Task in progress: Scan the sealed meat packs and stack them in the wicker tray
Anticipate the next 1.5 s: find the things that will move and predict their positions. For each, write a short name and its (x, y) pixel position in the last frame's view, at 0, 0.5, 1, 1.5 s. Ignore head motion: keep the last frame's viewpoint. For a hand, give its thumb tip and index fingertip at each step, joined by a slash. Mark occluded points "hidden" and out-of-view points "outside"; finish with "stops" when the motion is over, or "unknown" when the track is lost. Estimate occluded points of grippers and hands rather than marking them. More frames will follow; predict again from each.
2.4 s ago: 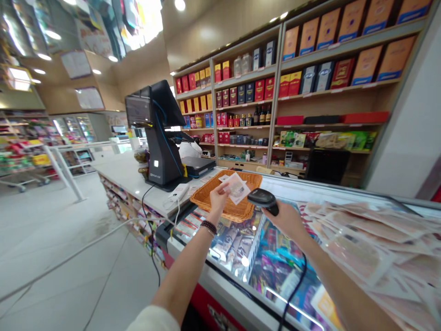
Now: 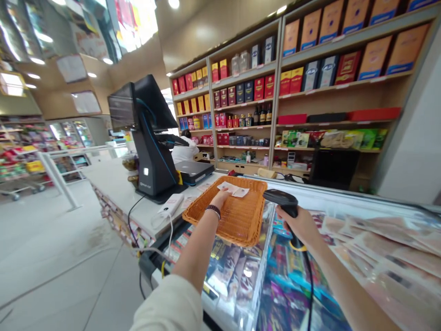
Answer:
black handheld barcode scanner: (283, 202) (282, 203) (273, 207) (283, 211)
sealed meat pack: (239, 191) (237, 192) (233, 203) (255, 207)
right hand: (273, 205)/(280, 215) (274, 207)/(279, 218) (267, 213)/(273, 223) (276, 219)/(281, 228)

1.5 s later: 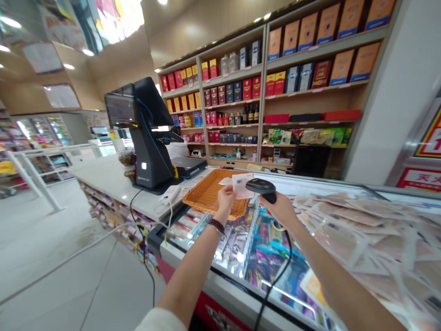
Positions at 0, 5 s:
black handheld barcode scanner: (263, 189) (278, 187)
sealed meat pack: (227, 181) (238, 179)
right hand: (258, 196)/(262, 202) (274, 195)/(279, 202)

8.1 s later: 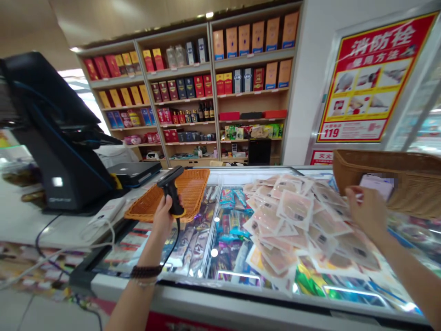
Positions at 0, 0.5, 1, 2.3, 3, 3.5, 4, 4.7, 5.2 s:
black handheld barcode scanner: (171, 186) (176, 187) (206, 197) (172, 185) (160, 193) (210, 183) (226, 192) (229, 196) (228, 195)
sealed meat pack: (295, 209) (295, 209) (295, 209) (295, 209) (295, 209) (285, 191) (262, 189) (257, 193) (255, 195)
sealed meat pack: hidden (301, 198) (239, 182) (215, 177) (187, 198) stops
left hand: (172, 192)/(176, 195) (188, 194)/(182, 194) (211, 204)/(209, 206) (180, 188)/(177, 194) (171, 193)/(166, 202) (221, 185)/(215, 192) (235, 198)/(229, 202) stops
right hand: (344, 191)/(344, 188) (298, 185)/(305, 186) (245, 178)/(248, 182) (221, 174)/(226, 176) (229, 182)/(226, 179) (279, 188)/(290, 182) (264, 176)/(268, 179) (264, 181)/(265, 186) (260, 180)/(264, 184)

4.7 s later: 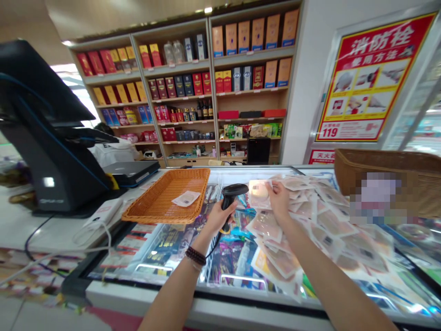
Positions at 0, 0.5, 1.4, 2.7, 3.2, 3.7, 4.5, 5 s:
black handheld barcode scanner: (232, 196) (230, 195) (146, 195) (228, 189) (230, 190) (233, 193) (172, 179) (137, 193)
sealed meat pack: (260, 193) (257, 196) (178, 192) (178, 196) (178, 196) (178, 196) hidden hidden
sealed meat pack: hidden hidden hidden (260, 182) (249, 183) (249, 184) (224, 176) (175, 198)
left hand: (241, 201)/(231, 207) (238, 202)/(231, 206) (159, 191)/(151, 203) (238, 193)/(230, 199) (240, 195)/(231, 202) (242, 200)/(233, 205) (185, 180)/(176, 190) (154, 191)/(144, 201)
right hand: (266, 181)/(267, 185) (262, 180)/(265, 183) (188, 181)/(190, 179) (263, 176)/(265, 177) (253, 186)/(258, 186) (253, 187)/(257, 187) (227, 176)/(232, 175) (185, 190)/(187, 183)

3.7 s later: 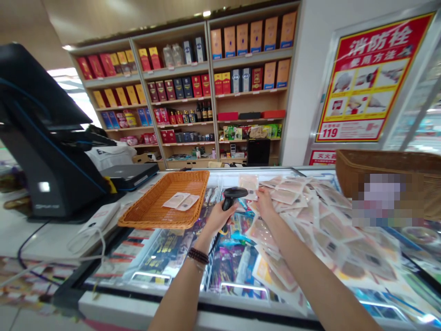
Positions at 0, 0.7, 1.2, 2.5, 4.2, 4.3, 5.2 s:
black handheld barcode scanner: (232, 197) (170, 183) (134, 198) hidden (201, 182) (187, 181) (159, 187)
sealed meat pack: (249, 187) (224, 179) (173, 202) (171, 202) (171, 202) (171, 202) hidden
sealed meat pack: hidden hidden hidden (282, 180) (238, 181) (225, 179) (170, 202)
left hand: (242, 204)/(232, 209) (183, 184)/(173, 194) (151, 196)/(141, 206) unknown
right hand: (253, 190)/(257, 189) (227, 179)/(231, 178) (184, 194)/(185, 186) (285, 186)/(285, 180) (248, 182)/(248, 180) (238, 180)/(238, 178) (223, 184)/(219, 179)

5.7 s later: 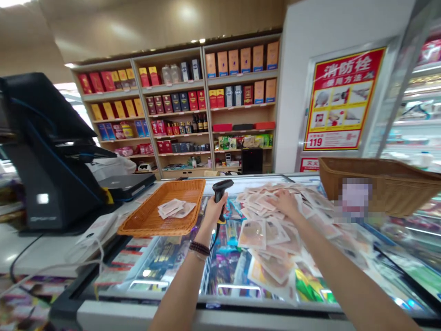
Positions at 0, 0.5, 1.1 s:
black handheld barcode scanner: (220, 190) (226, 202) (228, 203)
sealed meat pack: (268, 200) (254, 198) (251, 201)
left hand: (231, 193)/(224, 201) (236, 206)/(229, 212) (237, 208)/(229, 215)
right hand: (266, 196)/(272, 195) (254, 195)/(260, 182) (250, 195)/(260, 190)

